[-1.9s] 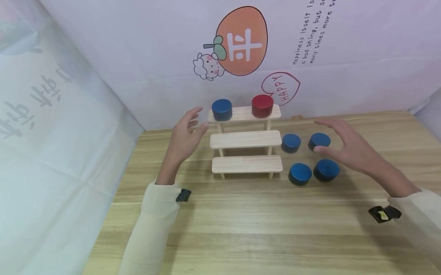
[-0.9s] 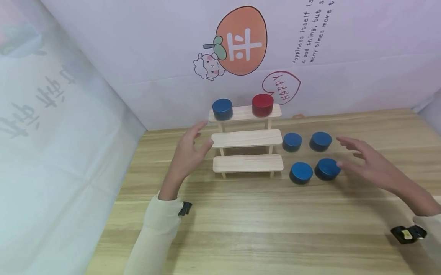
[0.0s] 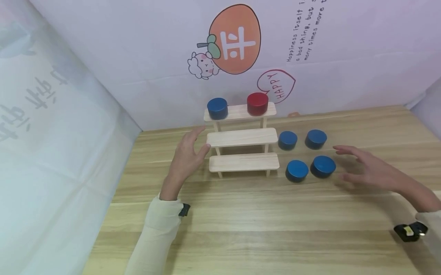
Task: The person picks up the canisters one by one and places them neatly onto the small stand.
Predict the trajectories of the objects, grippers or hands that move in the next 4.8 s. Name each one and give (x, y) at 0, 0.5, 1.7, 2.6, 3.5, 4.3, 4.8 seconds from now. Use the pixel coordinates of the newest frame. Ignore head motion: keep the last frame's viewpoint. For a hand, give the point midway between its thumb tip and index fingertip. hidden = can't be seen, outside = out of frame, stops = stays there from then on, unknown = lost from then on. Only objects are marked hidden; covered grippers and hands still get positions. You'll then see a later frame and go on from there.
blue round canister: (322, 167) (322, 167) (322, 167) (322, 166) (326, 160) (313, 150) (300, 145)
right hand: (341, 161) (343, 164) (328, 164) (323, 165) (328, 158) (314, 148) (299, 144)

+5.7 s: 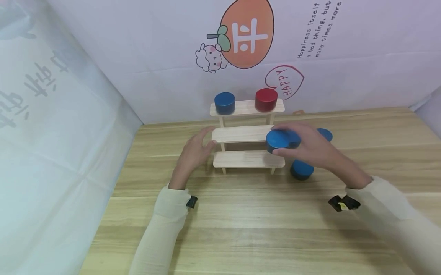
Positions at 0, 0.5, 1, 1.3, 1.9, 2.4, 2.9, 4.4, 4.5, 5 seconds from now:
blue round canister: (278, 141) (265, 139) (249, 136) (242, 133) (234, 132) (230, 131) stops
right hand: (278, 140) (264, 138) (248, 135) (241, 133) (234, 130) (229, 129) (228, 128) (237, 129) (239, 129) (260, 132)

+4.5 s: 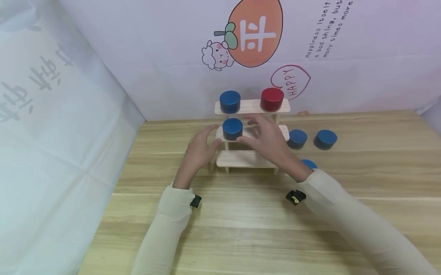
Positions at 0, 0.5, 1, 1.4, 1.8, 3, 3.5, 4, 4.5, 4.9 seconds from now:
right hand: (244, 128) (265, 132) (306, 134) (332, 134) (347, 139) (339, 165) (324, 168) (312, 169) (308, 170) (313, 165)

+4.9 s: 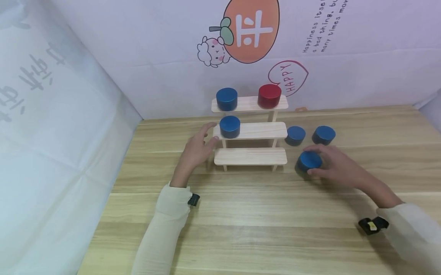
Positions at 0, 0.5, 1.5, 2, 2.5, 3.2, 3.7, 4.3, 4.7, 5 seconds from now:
blue round canister: (309, 163) (312, 153) (307, 137) (294, 130) (285, 125) (274, 124) stops
right hand: (311, 162) (313, 153) (306, 134) (295, 128) (285, 121) (276, 120) (273, 122) (275, 123) (282, 123) (293, 125)

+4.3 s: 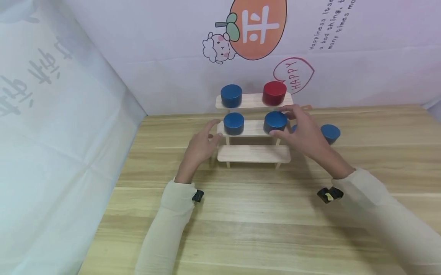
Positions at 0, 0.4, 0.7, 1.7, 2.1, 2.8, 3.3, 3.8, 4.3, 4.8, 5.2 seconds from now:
left hand: (225, 126) (224, 126) (222, 129) (221, 142) (225, 147) (229, 154) (229, 155) (227, 155) stops
right hand: (280, 121) (286, 121) (298, 123) (322, 134) (328, 140) (338, 141) (341, 140) (346, 137) (345, 132) (339, 131) (333, 130)

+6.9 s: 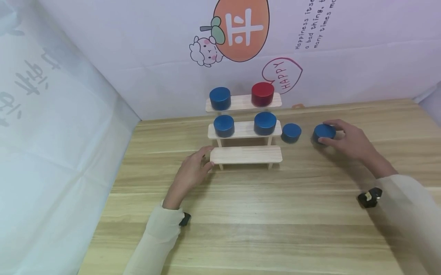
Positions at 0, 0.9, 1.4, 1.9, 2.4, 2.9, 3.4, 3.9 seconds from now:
blue round canister: (324, 134) (321, 136) (315, 139) (308, 145) (300, 148) (289, 150) (276, 155) (264, 154)
right hand: (327, 130) (323, 133) (316, 137) (310, 143) (302, 147) (291, 149) (277, 154) (265, 154)

